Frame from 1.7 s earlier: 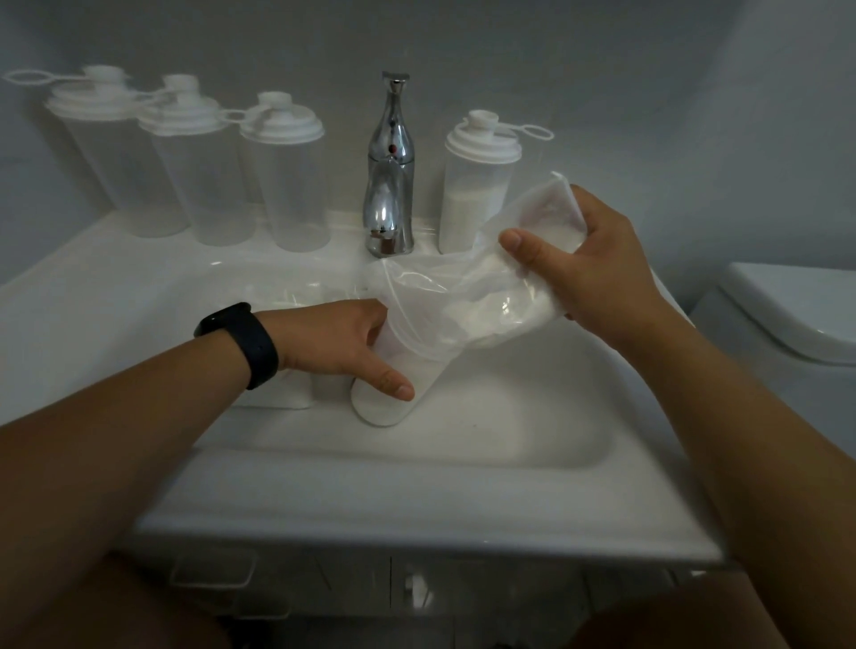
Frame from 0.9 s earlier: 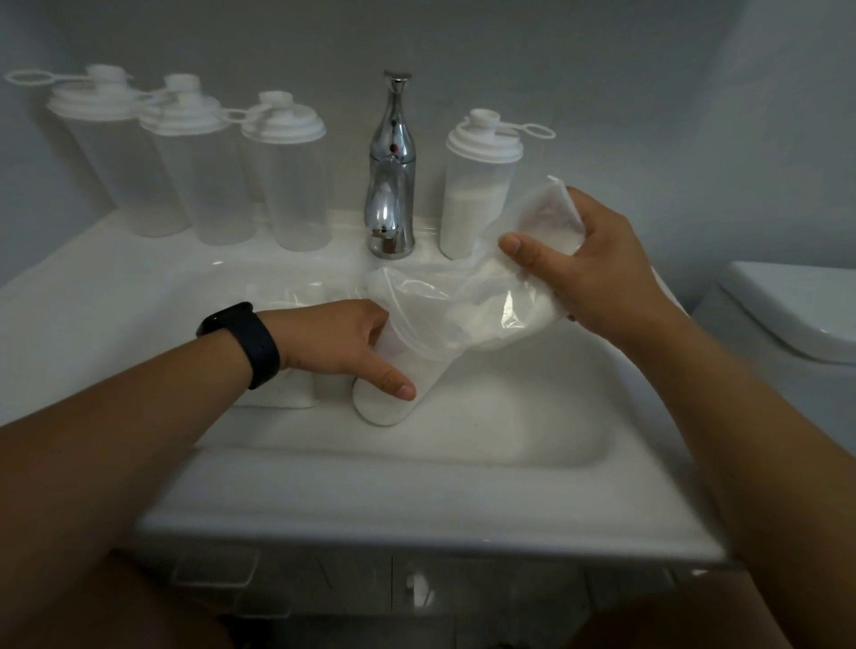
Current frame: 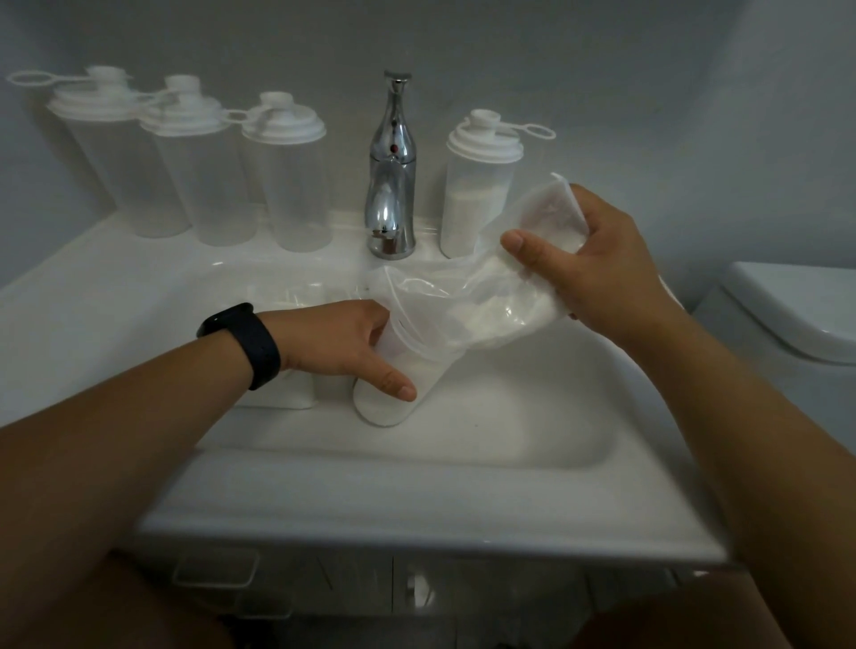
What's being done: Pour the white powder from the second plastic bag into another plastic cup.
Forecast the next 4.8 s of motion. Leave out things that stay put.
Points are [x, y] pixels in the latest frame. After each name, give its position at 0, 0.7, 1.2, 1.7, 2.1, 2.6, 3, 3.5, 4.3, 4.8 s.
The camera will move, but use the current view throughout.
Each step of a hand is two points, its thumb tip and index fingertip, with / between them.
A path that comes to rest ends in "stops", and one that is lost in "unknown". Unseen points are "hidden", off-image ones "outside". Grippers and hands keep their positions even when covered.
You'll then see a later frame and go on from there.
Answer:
left hand: [416, 395]/[410, 354] [407, 392]/[406, 360] [415, 396]/[408, 363] [421, 398]/[388, 364] [415, 393]/[401, 360] [413, 394]/[407, 359] [422, 399]/[411, 358] [417, 399]/[406, 362] [412, 391]/[407, 359] [414, 402]/[418, 358]

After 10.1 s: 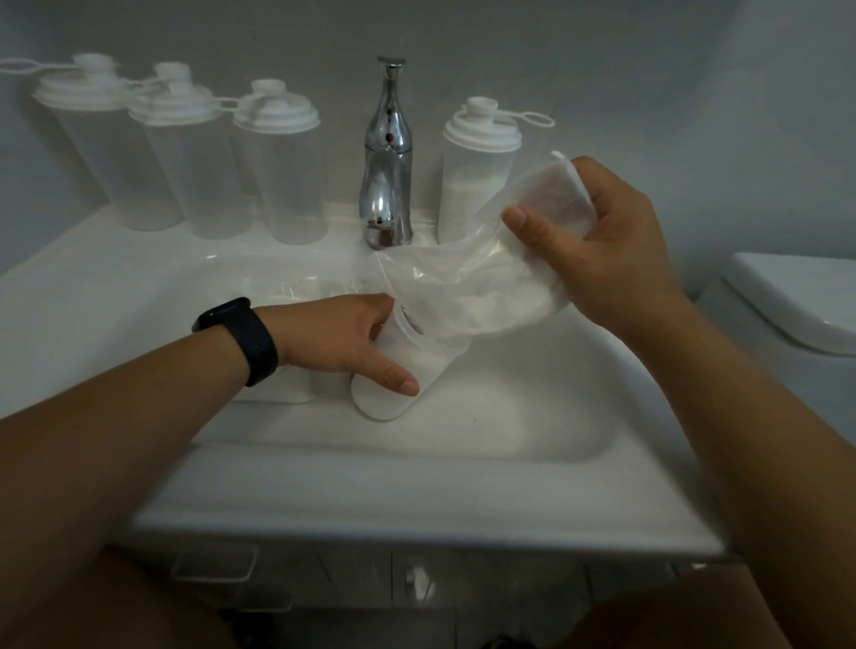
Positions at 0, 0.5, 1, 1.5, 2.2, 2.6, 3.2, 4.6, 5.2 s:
clear zip bag of white powder: [488, 261] [486, 263] [488, 261] [488, 258] [487, 262] [490, 252] [486, 258] [464, 269] [469, 262]
left hand: [419, 389]/[419, 342] [418, 388]/[418, 342] [417, 388]/[419, 338] [416, 390]/[426, 329] [419, 390]/[419, 341] [421, 378]/[433, 323] [418, 391]/[439, 336] [415, 322]/[430, 294] [403, 308]/[415, 301]
right hand: [510, 209]/[528, 203] [506, 212]/[522, 206] [509, 208]/[525, 206] [512, 207]/[525, 205] [510, 210]/[524, 206] [519, 198]/[531, 195] [514, 205]/[524, 199] [508, 218]/[507, 221] [520, 209]/[523, 221]

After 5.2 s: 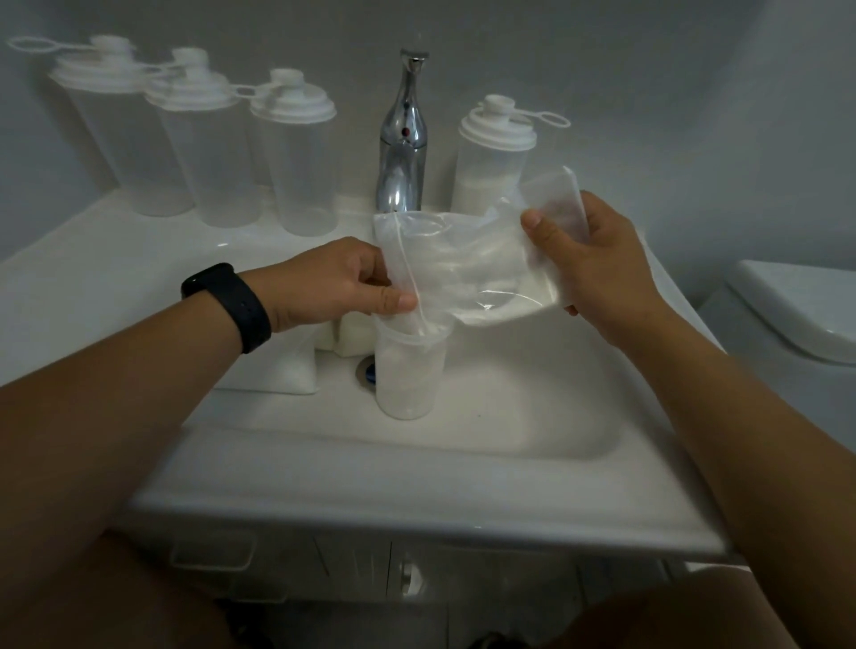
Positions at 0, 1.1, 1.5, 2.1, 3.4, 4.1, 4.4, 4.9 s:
left hand: [416, 301]/[426, 295] [414, 310]/[430, 287] [415, 296]/[436, 273] [415, 319]/[446, 269] [419, 380]/[445, 307] stops

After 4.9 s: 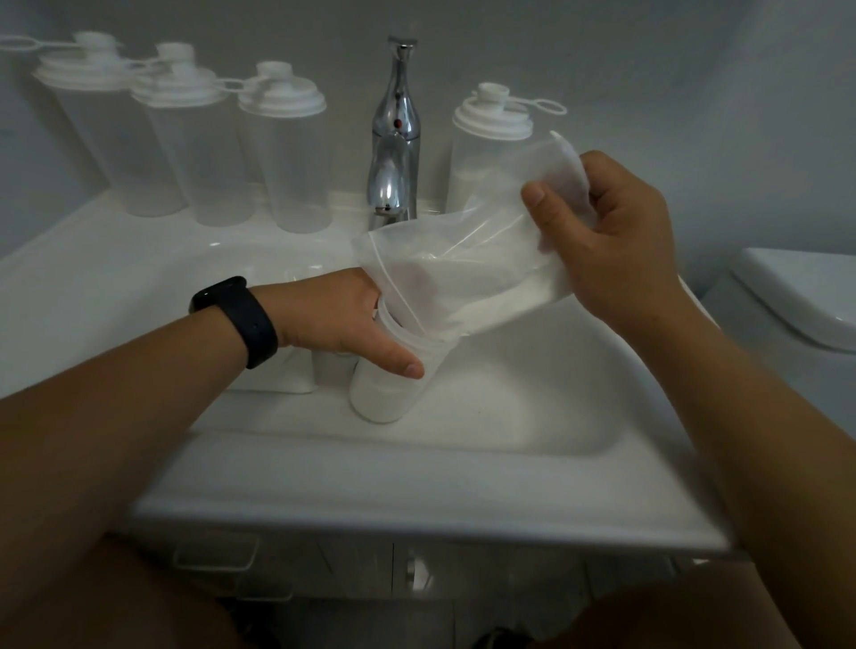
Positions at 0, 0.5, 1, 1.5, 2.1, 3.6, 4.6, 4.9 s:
clear zip bag of white powder: [476, 249] [476, 250] [476, 250] [477, 249] [475, 250] [477, 252] [474, 245] [463, 233]
left hand: [418, 373]/[447, 304] [420, 373]/[446, 310] [420, 373]/[446, 310] [414, 374]/[438, 317] [421, 373]/[445, 309] [422, 376]/[446, 312] [414, 370]/[437, 323] [416, 367]/[432, 311]
right hand: [533, 185]/[544, 205] [532, 187]/[543, 208] [531, 188]/[543, 205] [531, 187]/[545, 210] [531, 189]/[543, 211] [530, 190]/[542, 211] [559, 229]/[537, 193] [543, 217]/[533, 198]

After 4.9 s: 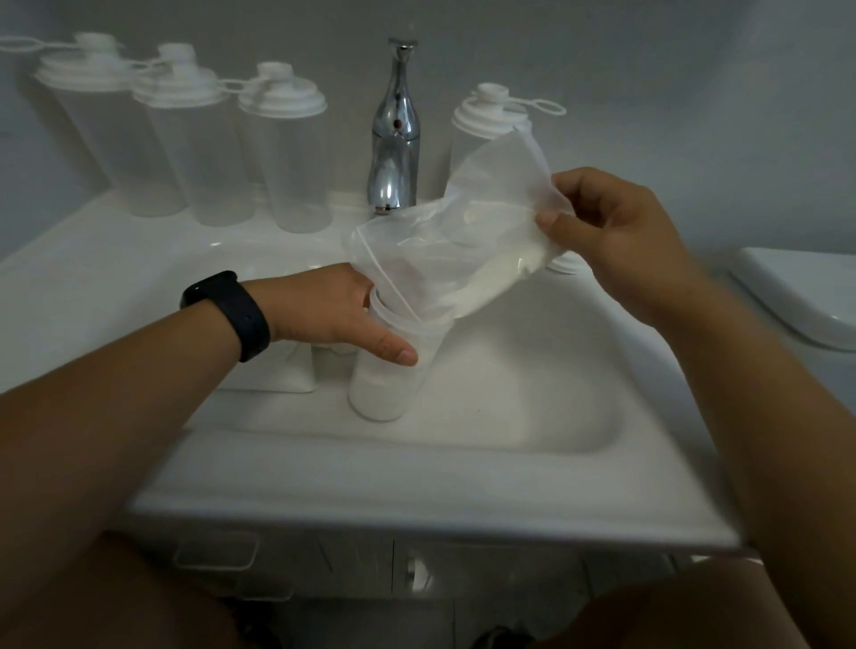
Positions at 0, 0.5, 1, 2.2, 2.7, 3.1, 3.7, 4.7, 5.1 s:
right hand: [542, 217]/[532, 198] [541, 210]/[537, 195] [541, 202]/[539, 185] [543, 199]/[540, 190] [540, 192]/[540, 181] [537, 194]/[537, 187] [535, 204]/[532, 235] [566, 188]/[548, 173] [561, 179]/[547, 172]

